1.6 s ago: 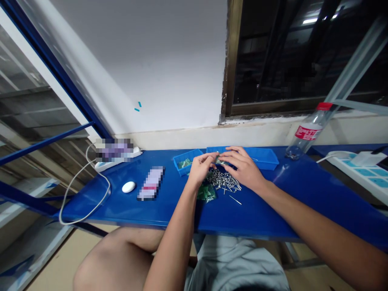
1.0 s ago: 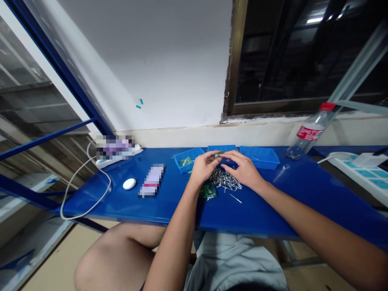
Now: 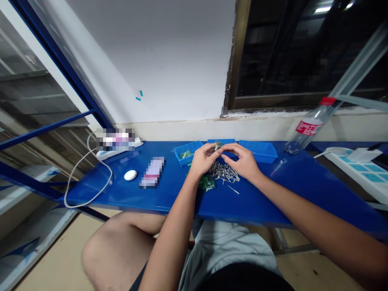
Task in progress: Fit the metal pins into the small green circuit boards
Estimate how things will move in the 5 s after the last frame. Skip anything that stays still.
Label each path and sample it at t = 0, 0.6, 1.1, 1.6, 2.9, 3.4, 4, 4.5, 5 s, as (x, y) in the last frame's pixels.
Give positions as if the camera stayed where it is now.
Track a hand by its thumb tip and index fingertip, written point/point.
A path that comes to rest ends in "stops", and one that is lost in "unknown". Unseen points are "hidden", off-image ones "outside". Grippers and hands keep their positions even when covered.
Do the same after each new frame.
small green circuit board: (218, 148) (219, 150) (218, 148) (220, 149) (186, 153) stops
left hand: (222, 152)/(221, 147) (221, 152)/(215, 143) (221, 152)/(221, 148) (221, 152)/(220, 148) (211, 148)/(214, 150) (221, 152)/(223, 156) (221, 152)/(223, 154) (221, 154)/(223, 149) (224, 153)/(225, 157)
right hand: (224, 155)/(223, 150) (224, 153)/(226, 149) (224, 154)/(225, 148) (224, 152)/(226, 147) (216, 169)/(213, 170) (218, 168)/(213, 168) (219, 162)/(218, 163) (222, 155)/(224, 152) (225, 155)/(222, 153)

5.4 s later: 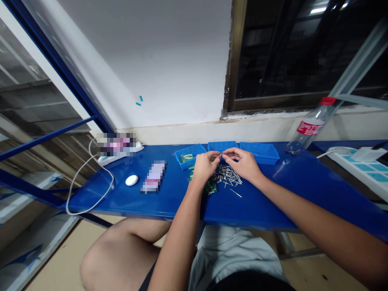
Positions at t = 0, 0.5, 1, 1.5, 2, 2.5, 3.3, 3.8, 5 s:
metal pin: (221, 154) (223, 153) (244, 150) hidden hidden hidden hidden hidden hidden
left hand: (221, 158)/(223, 156) (222, 159)/(223, 151) (231, 173)/(229, 165) (229, 173)/(229, 166) (226, 171)/(229, 167) (220, 161)/(222, 162) (222, 157)/(224, 155) (223, 158)/(224, 151) (223, 158)/(224, 156)
right hand: (224, 157)/(223, 155) (227, 158)/(223, 153) (245, 152)/(243, 152) (235, 150)/(232, 149) (231, 154)/(227, 153) (227, 167)/(224, 169) (226, 158)/(225, 156) stops

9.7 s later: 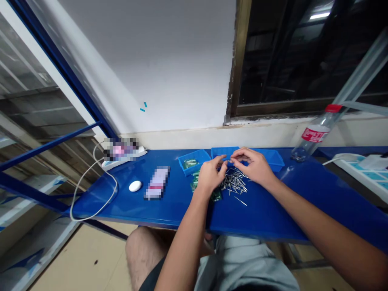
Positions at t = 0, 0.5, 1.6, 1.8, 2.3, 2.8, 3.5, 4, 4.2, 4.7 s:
metal pin: (229, 160) (228, 159) (229, 159) (229, 160) (233, 160) (260, 151) hidden hidden hidden hidden
left hand: (226, 162)/(229, 157) (226, 162)/(230, 158) (227, 164)/(229, 159) (227, 163)/(229, 157) (230, 164)/(231, 153) (235, 172)/(235, 168) (231, 178)/(234, 175) (225, 165)/(228, 158) (226, 165)/(230, 158) (227, 161)/(228, 157)
right hand: (233, 160)/(233, 159) (230, 166)/(229, 160) (233, 162)/(229, 157) (234, 163)/(229, 163) (236, 162)/(233, 162) (262, 153)/(259, 152) (256, 154)/(253, 153) (238, 165)/(234, 164) (235, 166)/(232, 166) (233, 163)/(233, 160)

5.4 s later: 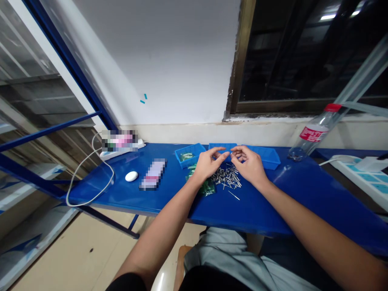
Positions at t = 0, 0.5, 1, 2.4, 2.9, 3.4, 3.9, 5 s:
metal pin: (230, 153) (226, 158) (227, 156) (243, 147) hidden hidden hidden hidden
left hand: (228, 155)/(227, 150) (225, 161)/(224, 143) (226, 157)/(224, 144) (217, 149)/(219, 151) (218, 151)/(220, 152) (220, 153)/(222, 154) (224, 159)/(228, 152) (225, 159)/(227, 156)
right hand: (232, 156)/(231, 152) (228, 160)/(226, 160) (230, 157)/(227, 160) (240, 146)/(242, 152) (233, 153)/(234, 157) (224, 168)/(220, 169) (228, 158)/(231, 156) (229, 159)/(227, 157)

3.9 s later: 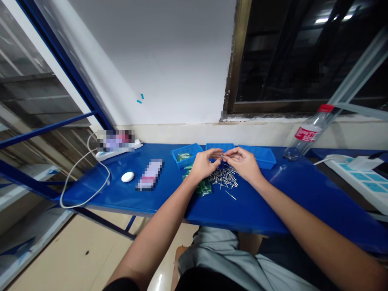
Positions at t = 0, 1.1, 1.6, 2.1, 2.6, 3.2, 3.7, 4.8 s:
left hand: (221, 159)/(225, 152) (222, 159)/(224, 157) (221, 161)/(223, 154) (222, 160)/(223, 158) (219, 161)/(218, 150) (221, 162)/(224, 156) (225, 173)/(227, 169) (219, 158)/(219, 148)
right hand: (225, 158)/(228, 156) (226, 159)/(224, 157) (226, 162)/(224, 157) (225, 161)/(223, 159) (224, 160)/(224, 158) (230, 155)/(226, 154) (232, 154)/(230, 155) (223, 160)/(223, 159)

